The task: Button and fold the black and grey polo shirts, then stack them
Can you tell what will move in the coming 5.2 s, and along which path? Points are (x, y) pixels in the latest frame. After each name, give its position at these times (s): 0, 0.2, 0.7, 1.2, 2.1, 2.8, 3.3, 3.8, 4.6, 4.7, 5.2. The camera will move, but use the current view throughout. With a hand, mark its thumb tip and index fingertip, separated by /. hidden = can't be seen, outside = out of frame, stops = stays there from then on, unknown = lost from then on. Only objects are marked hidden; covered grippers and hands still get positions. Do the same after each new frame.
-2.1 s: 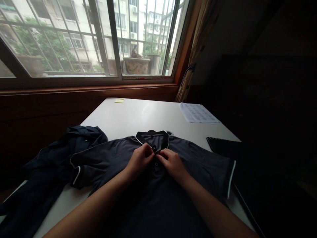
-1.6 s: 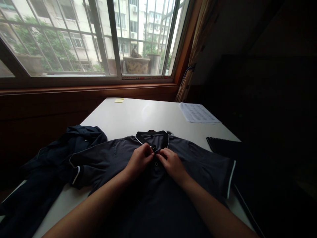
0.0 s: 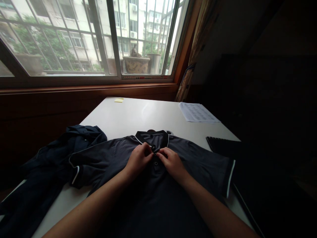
left hand: (152, 154)/(151, 153) (154, 155)/(152, 153) (152, 155)/(152, 153) (150, 153)/(150, 154) (147, 151)/(150, 149) (147, 152)/(151, 147) (152, 156)/(154, 156) (154, 158)/(156, 158) (154, 159)/(158, 158) (154, 160)/(159, 158) (155, 163)/(160, 160)
right hand: (158, 153)/(157, 156) (158, 153)/(157, 155) (158, 154)/(157, 156) (159, 155)/(157, 156) (158, 159)/(153, 156) (160, 156)/(155, 154) (160, 156)/(155, 154) (160, 155)/(155, 153) (162, 154)/(158, 150) stops

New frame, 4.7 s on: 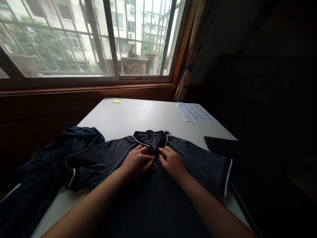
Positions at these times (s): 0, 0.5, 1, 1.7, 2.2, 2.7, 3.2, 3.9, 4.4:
left hand: (152, 161)/(157, 159) (153, 163)/(158, 161) (153, 162)/(157, 161) (146, 155)/(150, 152) (144, 151)/(150, 140) (148, 139)/(150, 140) (148, 142)/(150, 138) (151, 149)/(154, 148) (152, 149)/(152, 148)

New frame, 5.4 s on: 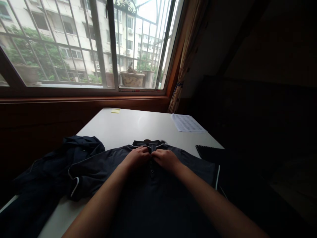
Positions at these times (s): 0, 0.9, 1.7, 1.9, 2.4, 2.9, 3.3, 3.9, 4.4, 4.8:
left hand: (149, 157)/(149, 158) (151, 156)/(149, 159) (151, 155)/(149, 157) (150, 155)/(150, 157) (149, 155)/(150, 156) (148, 156)/(149, 154) (148, 156)/(148, 153) (149, 156)/(148, 152) (145, 154)/(146, 152) (140, 146)/(142, 142)

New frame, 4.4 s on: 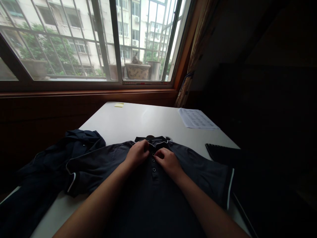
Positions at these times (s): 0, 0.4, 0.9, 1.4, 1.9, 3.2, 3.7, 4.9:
left hand: (147, 151)/(148, 149) (142, 142)/(144, 138) (148, 144)/(147, 148) (145, 147)/(146, 143) (140, 144)/(141, 137) (136, 138)/(136, 134) (136, 137)/(137, 134) (155, 158)/(160, 147)
right hand: (156, 156)/(156, 157) (156, 153)/(156, 154) (156, 156)/(153, 155) (156, 156)/(152, 155) (163, 148)/(160, 148) (162, 151)/(163, 143) (163, 151)/(164, 142) (169, 149)/(173, 140)

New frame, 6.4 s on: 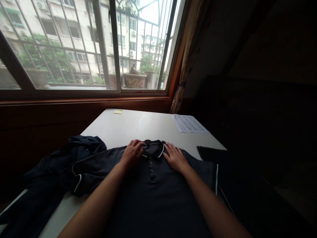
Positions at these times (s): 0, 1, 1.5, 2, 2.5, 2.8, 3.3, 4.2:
left hand: (142, 148)/(145, 145) (128, 157)/(132, 150) (128, 156)/(128, 147) (128, 155)/(127, 146) (134, 153)/(134, 143) (144, 153)/(140, 144) (143, 153)/(139, 143) unknown
right hand: (164, 154)/(165, 145) (134, 147)/(134, 143) (138, 143)/(138, 141) (164, 150)/(162, 142) (164, 153)/(163, 144) (155, 156)/(159, 144) (160, 155)/(165, 144) (166, 151)/(166, 145)

